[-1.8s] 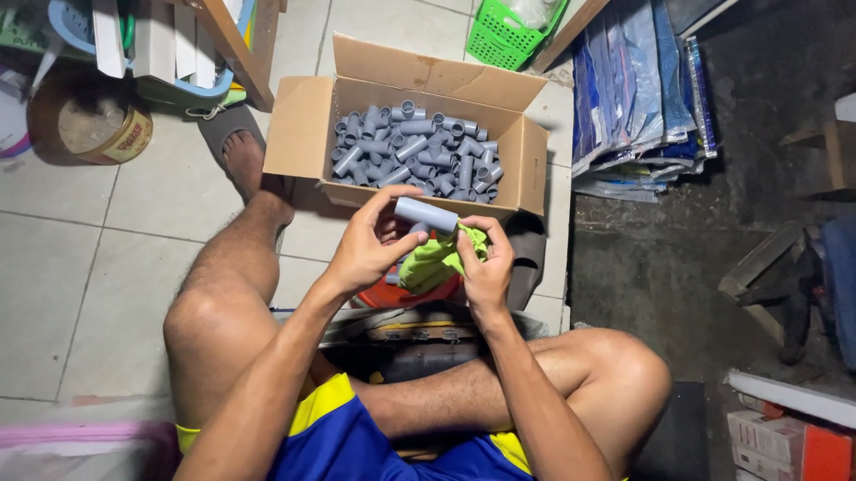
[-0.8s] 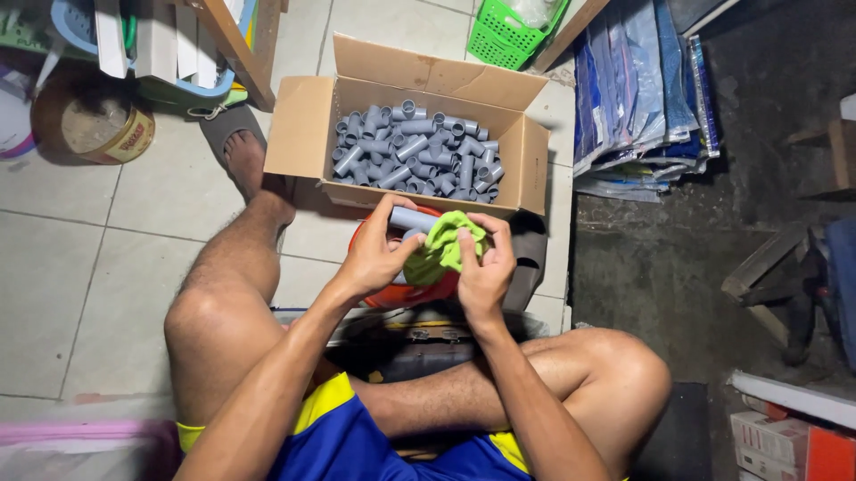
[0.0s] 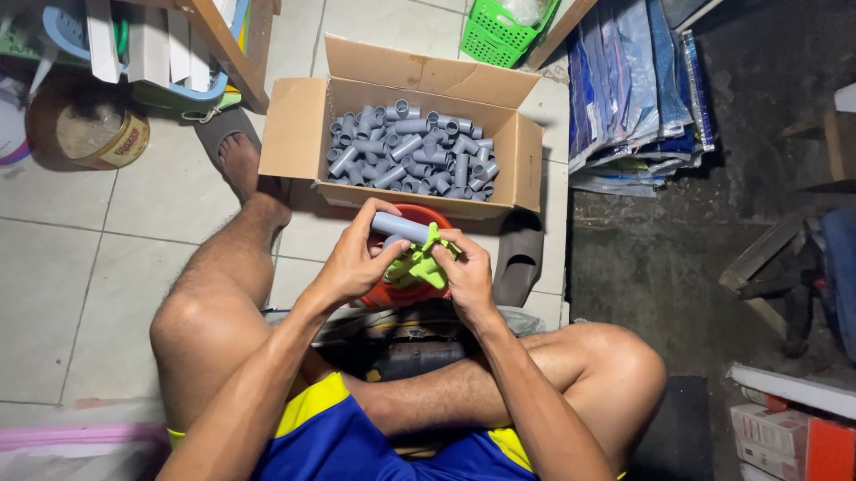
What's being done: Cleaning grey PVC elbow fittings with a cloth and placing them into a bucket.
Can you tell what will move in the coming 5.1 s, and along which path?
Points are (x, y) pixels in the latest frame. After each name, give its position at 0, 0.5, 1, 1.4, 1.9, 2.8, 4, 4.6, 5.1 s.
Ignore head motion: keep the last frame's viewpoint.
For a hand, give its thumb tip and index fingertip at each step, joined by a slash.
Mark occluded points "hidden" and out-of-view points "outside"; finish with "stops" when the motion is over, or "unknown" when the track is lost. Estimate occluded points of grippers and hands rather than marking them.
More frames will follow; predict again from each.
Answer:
grey PVC tee fitting: (400, 230) (397, 225) (406, 230) (412, 222) (416, 237) (417, 241) (414, 237) (394, 221) (420, 234)
lime green cloth: (423, 262) (426, 253) (426, 255) (443, 251) (430, 274) (432, 265) (427, 275) (464, 251) (436, 272)
left hand: (403, 246)/(396, 216) (404, 237)/(397, 210) (403, 247)/(399, 218) (402, 232)/(407, 208) (406, 246)/(411, 223) (411, 264)/(418, 227) (407, 257)/(411, 206) (402, 238)/(379, 197) (419, 253)/(415, 213)
right hand: (432, 245)/(430, 235) (413, 251)/(426, 232) (437, 239)/(440, 223) (433, 245)/(447, 218) (449, 233)/(458, 214) (448, 248)/(439, 242) (440, 246)/(436, 243) (476, 234)/(477, 206) (427, 267)/(425, 247)

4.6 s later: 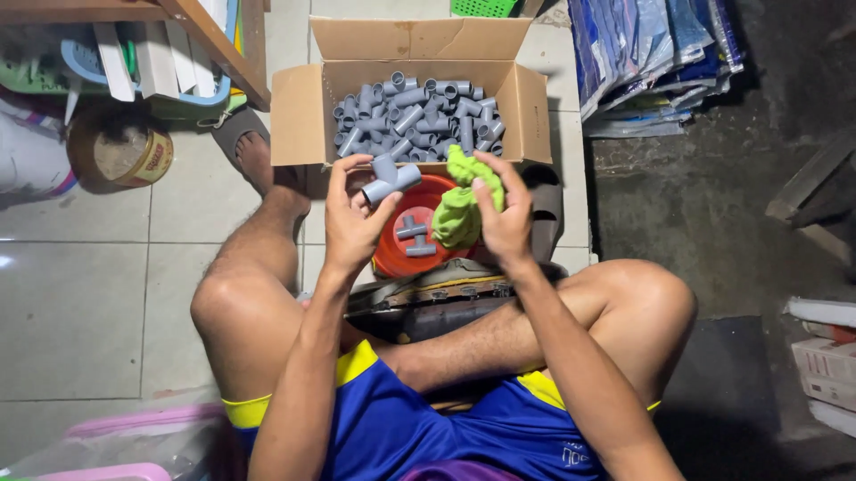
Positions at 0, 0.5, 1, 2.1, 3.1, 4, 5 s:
grey PVC tee fitting: (391, 179) (419, 190) (426, 194) (430, 207) (414, 196) (417, 195) (423, 191)
lime green cloth: (463, 200) (436, 224) (447, 215) (444, 235) (442, 217) (442, 230) (436, 226)
left hand: (400, 195)/(373, 158) (420, 209)/(411, 170) (431, 215)/(417, 172) (440, 228)/(433, 180) (432, 209)/(404, 181) (433, 206)/(407, 193) (427, 202)/(423, 170)
right hand: (473, 182)/(470, 154) (427, 219)/(422, 199) (450, 207)/(442, 196) (454, 206)/(439, 188) (442, 209)/(439, 202) (440, 222)/(440, 215) (432, 215)/(427, 201)

